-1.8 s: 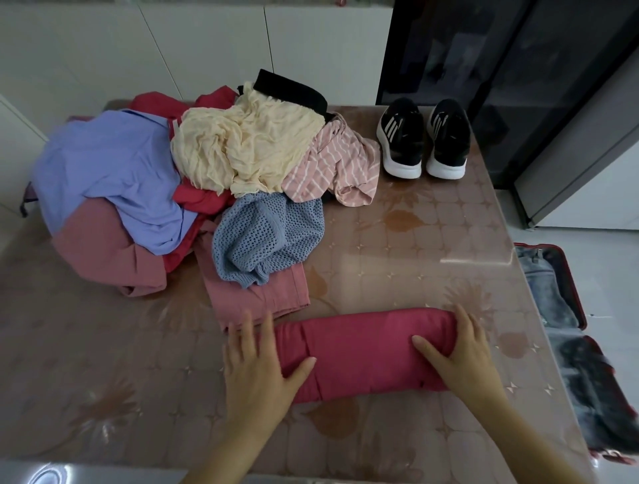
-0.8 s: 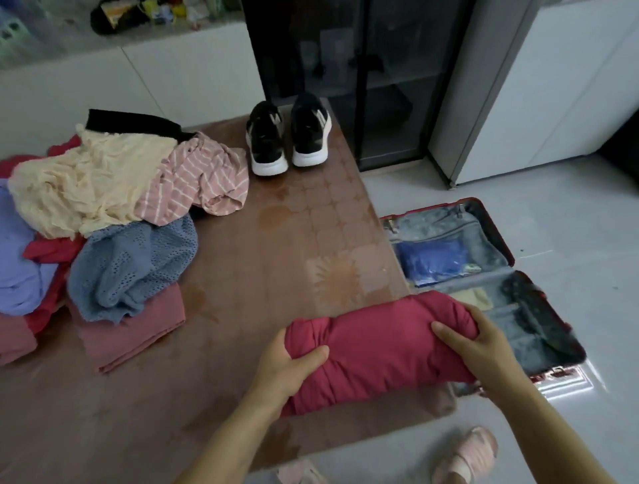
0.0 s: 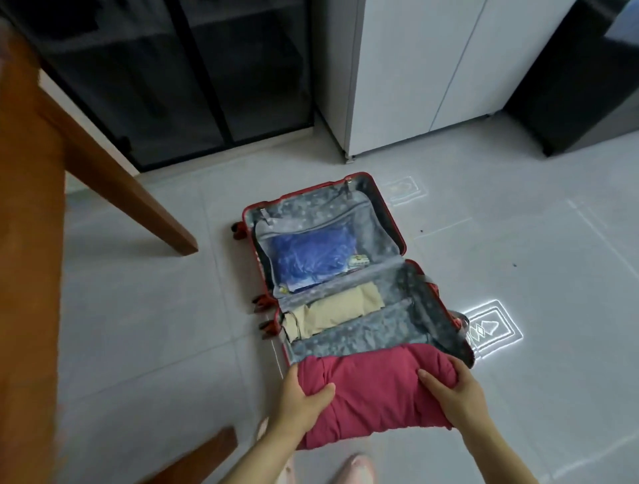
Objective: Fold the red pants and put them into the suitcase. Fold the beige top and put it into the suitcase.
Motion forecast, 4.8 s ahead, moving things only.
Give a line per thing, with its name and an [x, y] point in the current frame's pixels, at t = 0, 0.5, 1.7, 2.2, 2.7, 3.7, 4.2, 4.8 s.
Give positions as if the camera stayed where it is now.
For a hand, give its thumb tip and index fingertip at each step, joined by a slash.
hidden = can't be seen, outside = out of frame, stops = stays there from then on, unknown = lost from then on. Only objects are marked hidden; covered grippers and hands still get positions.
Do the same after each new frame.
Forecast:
red pants: [375, 392] [386, 305] [372, 296] [341, 282] stops
red suitcase with gray lining: [344, 279] [344, 279] [344, 279] hidden hidden [121, 322] stops
left hand: [337, 389]/[318, 369] [368, 303]/[356, 295] [348, 325]/[352, 303] unknown
right hand: [417, 375]/[434, 359] [411, 292]/[422, 279] [388, 294]/[399, 280] unknown

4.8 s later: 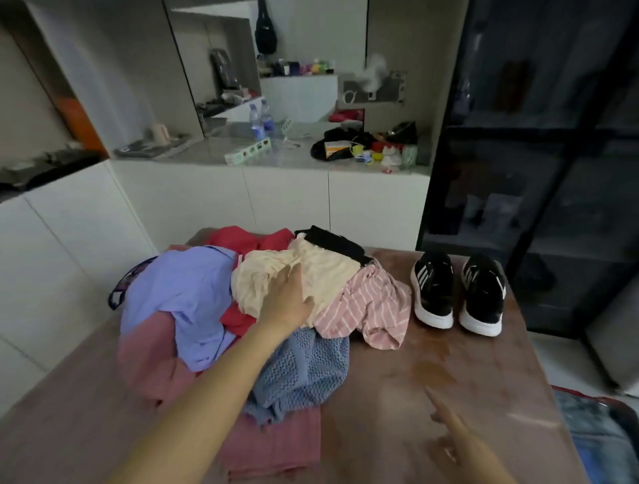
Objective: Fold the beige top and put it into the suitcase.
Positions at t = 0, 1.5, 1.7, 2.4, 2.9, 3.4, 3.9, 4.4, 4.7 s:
beige top with black collar: [295, 274] [418, 372] [464, 405] [518, 460] [592, 403] [627, 471] outside [356, 480] [368, 482]
left hand: [312, 295]/[296, 262] [393, 269]/[398, 270] [414, 255]/[429, 253] [368, 279]/[371, 276] [517, 172]/[481, 213] [400, 276]/[346, 336] [162, 474]/outside outside outside
right hand: [431, 447]/[435, 389] [543, 383]/[538, 394] [608, 362]/[637, 401] [632, 340]/outside outside [579, 93]/[568, 104] [257, 355]/[234, 350] outside/[522, 480] outside

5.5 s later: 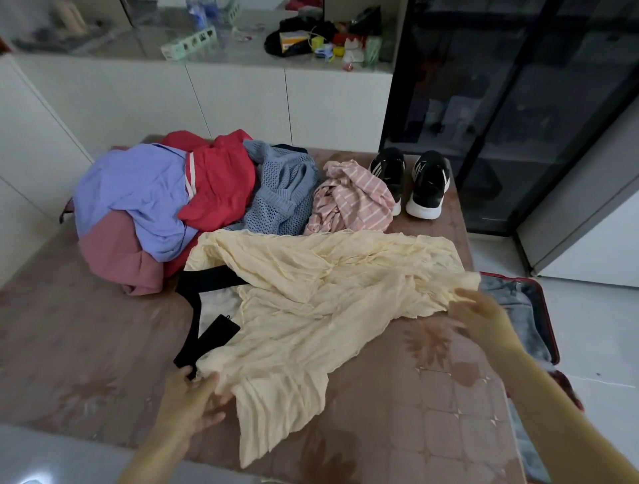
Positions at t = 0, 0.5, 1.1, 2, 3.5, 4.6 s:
beige top with black collar: [319, 309] [318, 306] [344, 347] [354, 360] [345, 353] [324, 337]
left hand: [218, 376]/[212, 370] [250, 405]/[257, 407] [254, 423]/[238, 424] [239, 395]/[234, 410] [250, 292]/[246, 281] [270, 213]/[275, 211]
right hand: [441, 310]/[450, 293] [418, 309]/[419, 273] [488, 406]/[478, 395] [493, 428]/[504, 438] [327, 326]/[341, 315] [328, 248]/[345, 218]

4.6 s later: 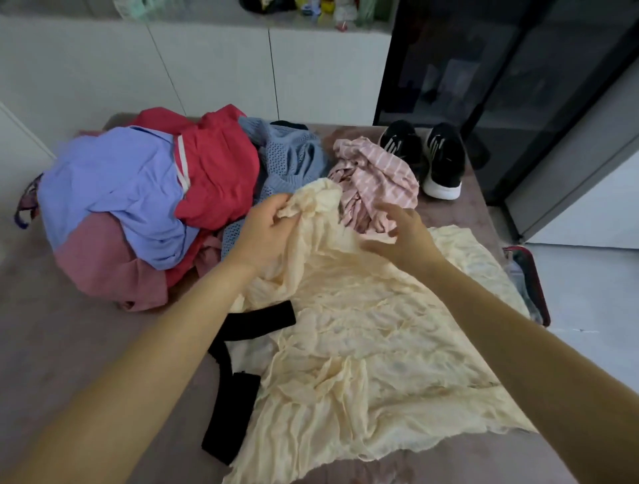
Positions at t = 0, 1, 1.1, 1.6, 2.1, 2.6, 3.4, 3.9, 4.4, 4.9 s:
beige top with black collar: [369, 344] [397, 312] [401, 309] [403, 351] [394, 349] [394, 349] [407, 354] [387, 340] [356, 353] [364, 355]
left hand: [297, 209]/[303, 206] [264, 190]/[272, 175] [277, 196]/[287, 177] [325, 361]/[311, 337] [328, 472]/[328, 398] [332, 434]/[318, 434] [461, 264]/[451, 242] [468, 264]/[450, 258] [377, 268]/[385, 263] [409, 259]/[417, 260]
right hand: [360, 243]/[374, 207] [467, 201]/[467, 206] [478, 198]/[477, 209] [476, 307]/[478, 283] [504, 398]/[486, 353] [532, 426]/[517, 384] [539, 392]/[530, 403] [533, 373]/[519, 355] [477, 414]/[478, 390] [482, 390]/[493, 402]

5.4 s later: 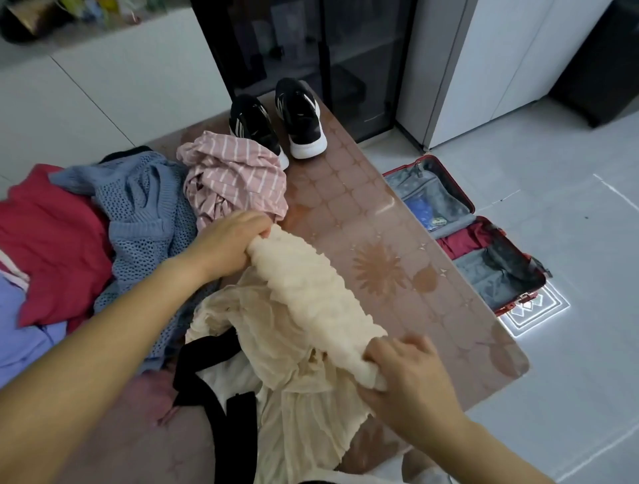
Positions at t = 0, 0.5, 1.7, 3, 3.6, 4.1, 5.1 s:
beige top with black collar: [300, 334] [298, 354] [259, 371] [258, 415] [260, 375] [271, 373] [616, 282]
left hand: [244, 248]/[262, 237] [227, 300]/[232, 282] [195, 308]/[176, 305] outside/[265, 422] [225, 378]/[220, 348] [229, 365]/[220, 357] [577, 257]/[582, 266]
right hand: [363, 373]/[372, 367] [312, 455]/[325, 419] outside/[258, 462] [327, 429]/[313, 409] [269, 350]/[269, 312] [289, 331]/[294, 330] [622, 263]/[624, 270]

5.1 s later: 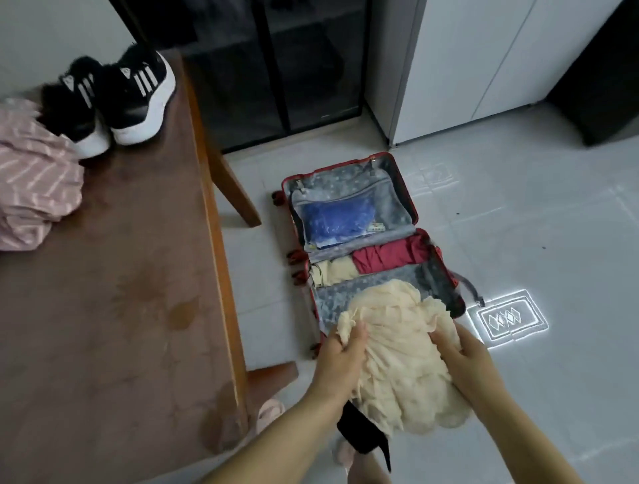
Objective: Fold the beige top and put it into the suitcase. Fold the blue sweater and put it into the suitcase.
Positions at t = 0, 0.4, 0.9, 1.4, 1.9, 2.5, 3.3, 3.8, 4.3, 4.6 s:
beige top with black collar: [401, 357] [386, 322] [348, 296] [344, 296] [340, 295] [352, 279] hidden hidden hidden hidden
left hand: [363, 319]/[370, 330] [356, 302]/[358, 313] [333, 283]/[333, 291] [331, 286]/[317, 282] [334, 314]/[338, 290] [354, 294]/[346, 271] [173, 216]/[161, 196] outside outside outside
right hand: [431, 332]/[429, 341] [406, 302]/[402, 301] [365, 289]/[362, 288] [357, 289]/[363, 279] [345, 309]/[343, 292] [371, 295]/[373, 271] [212, 252]/[180, 203] outside outside outside

